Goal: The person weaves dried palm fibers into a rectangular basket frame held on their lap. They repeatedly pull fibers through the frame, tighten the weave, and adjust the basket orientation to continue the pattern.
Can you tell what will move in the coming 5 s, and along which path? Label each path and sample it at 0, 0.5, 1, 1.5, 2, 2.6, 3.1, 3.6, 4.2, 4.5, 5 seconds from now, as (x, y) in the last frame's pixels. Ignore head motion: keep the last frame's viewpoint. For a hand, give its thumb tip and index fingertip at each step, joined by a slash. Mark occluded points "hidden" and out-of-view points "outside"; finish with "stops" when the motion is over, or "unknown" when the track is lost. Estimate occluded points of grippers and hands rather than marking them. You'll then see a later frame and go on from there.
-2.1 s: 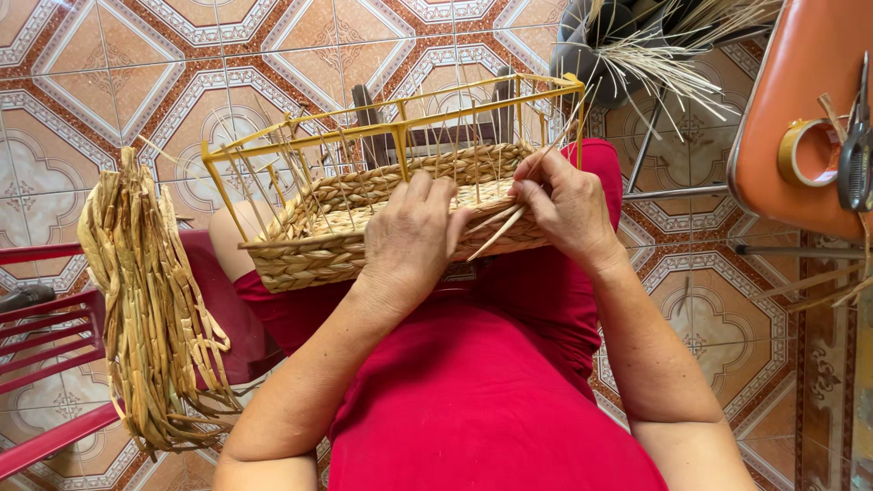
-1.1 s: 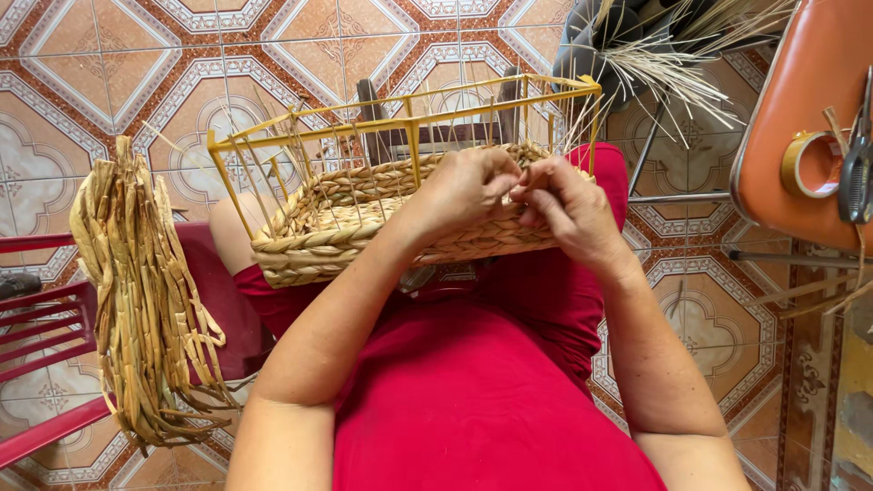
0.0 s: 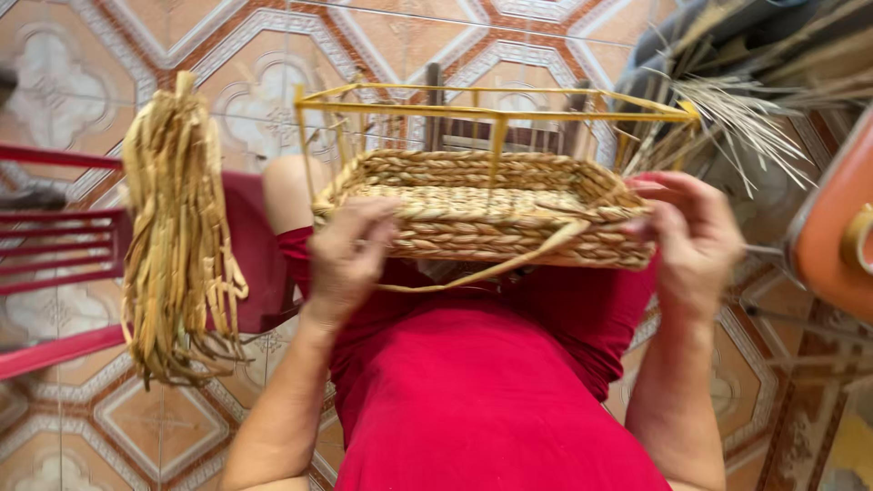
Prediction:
woven basket with yellow wire frame: (484, 188) (520, 193) (513, 193) (504, 192) (511, 192) (507, 184) stops
dried palm fiber strand: (480, 276) (480, 276) (480, 276) (480, 276) (393, 283) hidden hidden (401, 210) (601, 168) (428, 197) (422, 199)
long dried palm fiber strand: hidden hidden (229, 187) (457, 258) (393, 250) (403, 255) (399, 255) (369, 261) (365, 275) (502, 296) (350, 238)
left hand: (388, 221)/(392, 205) (241, 225)/(239, 221) (230, 229)/(234, 221) (349, 281)/(361, 266) (563, 256)/(577, 231) (589, 218)/(588, 206) (590, 232)/(587, 213) (542, 231)/(553, 216) (580, 205)/(578, 199) (543, 222)/(544, 201) (549, 231)/(551, 214)
right hand: (664, 209)/(668, 186) (684, 236)/(684, 233) (663, 230)/(661, 224) (557, 290)/(574, 225) (616, 239)/(611, 229) (616, 236)/(625, 231) (601, 207)/(613, 204) (608, 218)/(613, 196) (599, 210)/(598, 198) (578, 218)/(572, 206) (599, 197)/(599, 191)

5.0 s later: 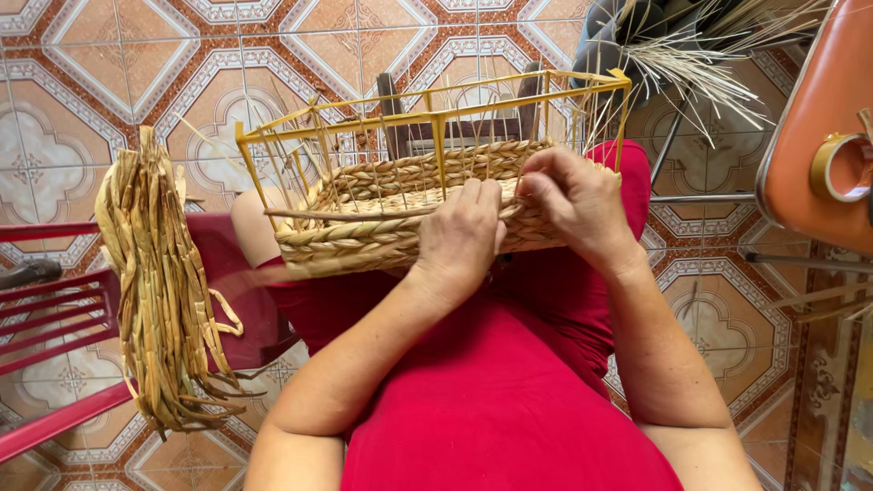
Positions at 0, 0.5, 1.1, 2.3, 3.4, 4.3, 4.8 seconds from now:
dried palm fiber strand: (368, 214) (352, 214) (367, 298) (377, 142) (352, 256) (369, 219) (413, 145)
long dried palm fiber strand: (300, 269) (382, 185) (311, 257) (263, 154) (306, 286) (329, 127) (435, 90)
left hand: (494, 217)/(491, 201) (488, 211)/(475, 202) (488, 212)/(501, 196) (467, 208)/(454, 193) (292, 260)/(262, 236) (441, 259)/(435, 238) (439, 234)/(433, 219)
right hand: (530, 174)/(529, 168) (501, 195)/(502, 185) (501, 189)/(494, 181) (479, 195)/(480, 186) (470, 193)/(476, 183) (458, 201)/(458, 191) (474, 197)/(475, 191)

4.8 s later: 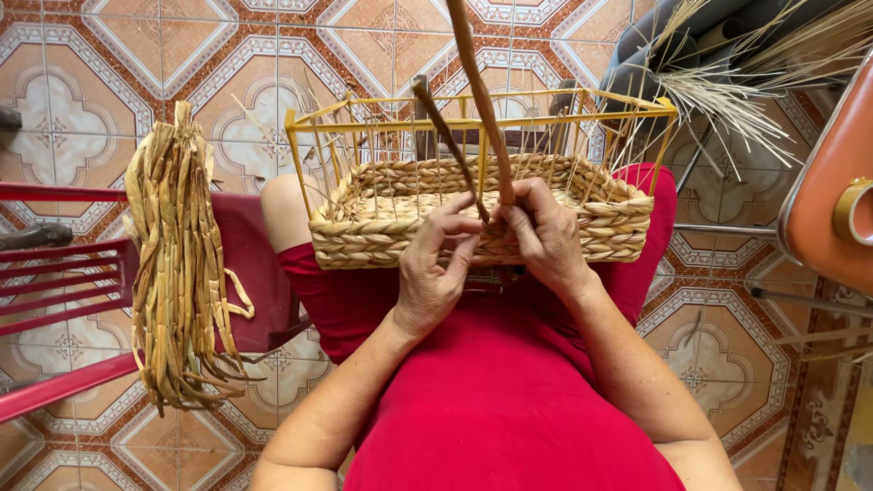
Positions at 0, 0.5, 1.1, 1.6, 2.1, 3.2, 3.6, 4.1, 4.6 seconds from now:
woven basket with yellow wire frame: (480, 187) (481, 188) (484, 190) (482, 187) (480, 193) (504, 186) (518, 189) stops
dried palm fiber strand: (453, 147) (433, 214) (472, 218) (429, 265) (460, 244) (453, 261) (462, 219) (474, 166) hidden
long dried palm fiber strand: (480, 95) (510, 88) (554, 80) (463, 181) (474, 193) (351, 238) (321, 245) (341, 292) (324, 360)
left hand: (472, 237)/(468, 223) (471, 209)/(487, 197) (479, 167)/(470, 142) (401, 231)/(408, 233) (413, 250)/(416, 240) (366, 284)/(361, 261) (467, 236)/(493, 207) (494, 219)/(491, 200) (466, 228)/(467, 206)
right hand: (506, 205)/(507, 199) (512, 200)/(509, 188) (486, 195)/(488, 194) (571, 200)/(565, 191) (648, 196)/(653, 169) (682, 195)/(698, 177) (512, 232)/(506, 200) (509, 208)/(511, 196) (502, 211)/(491, 199)

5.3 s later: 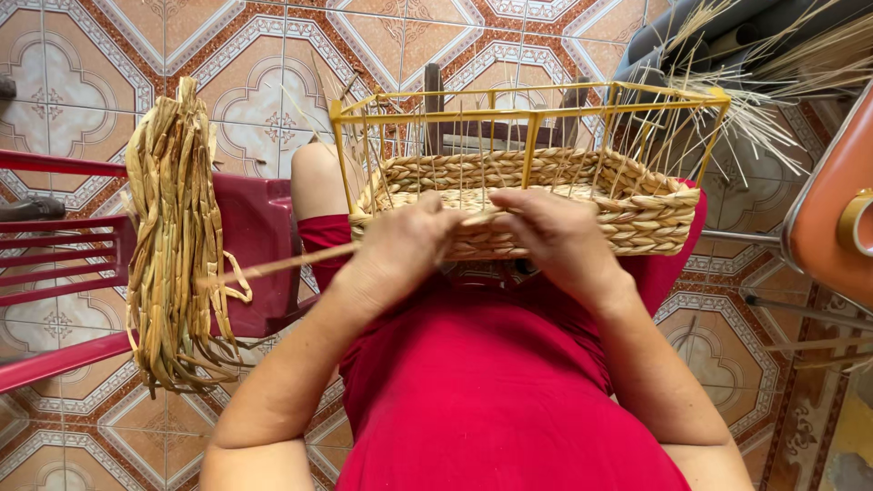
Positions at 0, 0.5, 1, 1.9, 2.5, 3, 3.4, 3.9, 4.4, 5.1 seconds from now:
long dried palm fiber strand: (321, 255) (407, 120) (363, 249) (324, 290) (314, 310) (330, 146) (441, 106) (378, 180) (315, 252) (307, 244)
left hand: (451, 229)/(456, 220) (485, 181)/(485, 178) (465, 244)/(477, 209) (473, 228)/(478, 223) (445, 275)/(436, 214) (427, 225)/(414, 216) (446, 204)/(445, 185) (453, 234)/(463, 227) (428, 265)/(412, 222) (403, 206)/(419, 185)
right hand: (501, 220)/(502, 194) (505, 199)/(504, 189) (493, 213)/(487, 194) (475, 201)/(471, 190) (477, 195)/(480, 185) (446, 205)/(449, 195) (469, 201)/(466, 195) (459, 205)/(456, 197) (450, 209)/(453, 198) (449, 212)/(446, 206)

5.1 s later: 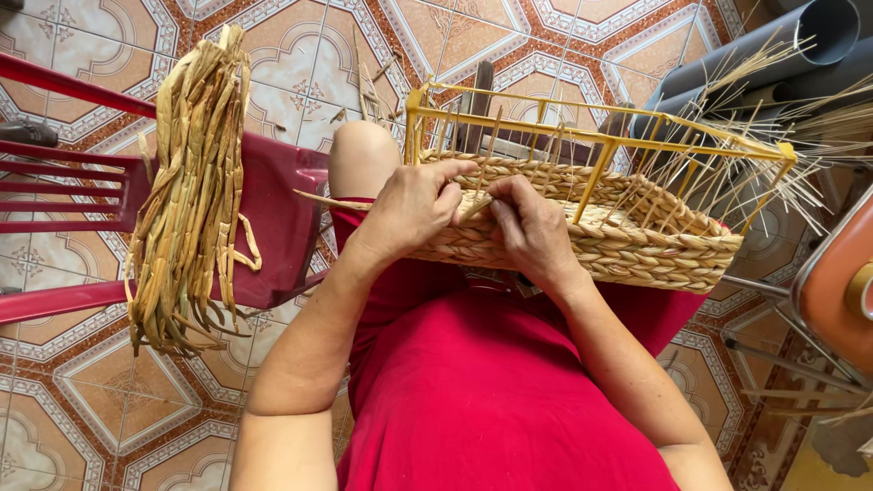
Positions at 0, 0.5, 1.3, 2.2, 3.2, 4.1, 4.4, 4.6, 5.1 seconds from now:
woven basket with yellow wire frame: (580, 198) (583, 194) (566, 193) (574, 189) (580, 191) (593, 183) (586, 183) stops
long dried palm fiber strand: (357, 206) (374, 232) (401, 275) (401, 275) (401, 275) (468, 227) (467, 231) (470, 230) (305, 198)
crooked dried palm fiber strand: hidden hidden hidden (275, 170) (355, 240) (347, 233) (351, 226) (350, 236) (321, 214)
left hand: (451, 186)/(470, 168) (478, 233)/(484, 226) (271, 171)/(272, 163) (256, 216)/(284, 210) (345, 189)/(361, 180) (476, 208)/(482, 194) (477, 206)/(471, 197) (465, 215)/(471, 196) (444, 216)/(456, 195)
right hand: (495, 202)/(494, 195) (484, 201)/(484, 196) (544, 210)/(541, 190) (527, 242)/(512, 232) (450, 275)/(436, 255) (507, 222)/(507, 217) (498, 231)/(502, 222) (494, 195)/(494, 189) (487, 183)/(486, 169)

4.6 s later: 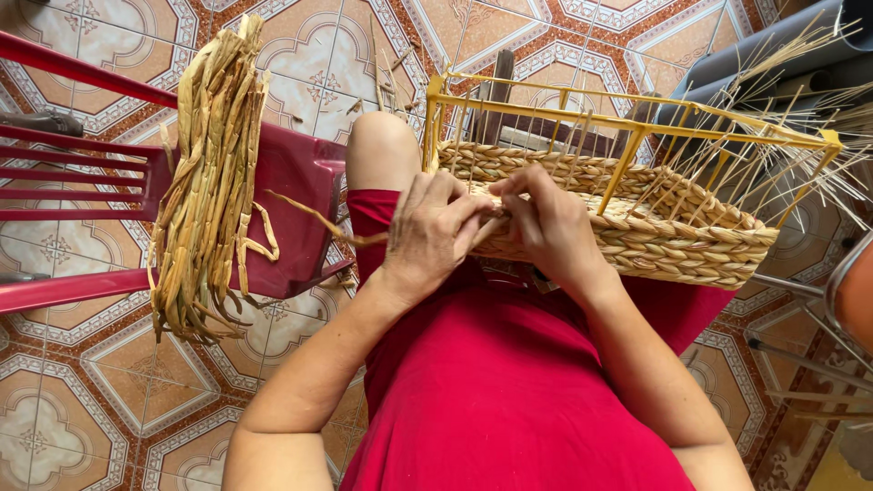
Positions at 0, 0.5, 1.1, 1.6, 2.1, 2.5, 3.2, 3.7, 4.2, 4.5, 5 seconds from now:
woven basket with yellow wire frame: (608, 188) (604, 185) (607, 187) (606, 188) (601, 189) (601, 190) (599, 188) (599, 185) (596, 185) (602, 181) (580, 186)
long dried palm fiber strand: (483, 235) (316, 203) (364, 209) (401, 214) (376, 199) (354, 185) (399, 203) (413, 167) (428, 129) (436, 132) (367, 210)
crooked dried palm fiber strand: (362, 241) (332, 219) (335, 246) (400, 257) (335, 215) (355, 161) (321, 179) (315, 221) (378, 223) (410, 224) (386, 252)
left hand: (478, 219)/(484, 200) (457, 220)/(468, 199) (476, 199)/(471, 199) (406, 204)/(401, 211) (440, 211)/(438, 198) (434, 188)/(442, 172) (419, 215)/(392, 166) (418, 227)/(428, 197) (416, 185)/(417, 175) (421, 167)/(435, 150) (356, 210)/(354, 192)
right hand: (507, 198)/(507, 193) (501, 187)/(500, 173) (494, 189)/(496, 182) (469, 196)/(477, 188) (456, 218)/(454, 191) (456, 196)/(458, 186) (447, 203)/(440, 198) (475, 156)/(476, 162) (443, 189)/(449, 162) (435, 179)/(442, 175) (453, 153)/(438, 140)

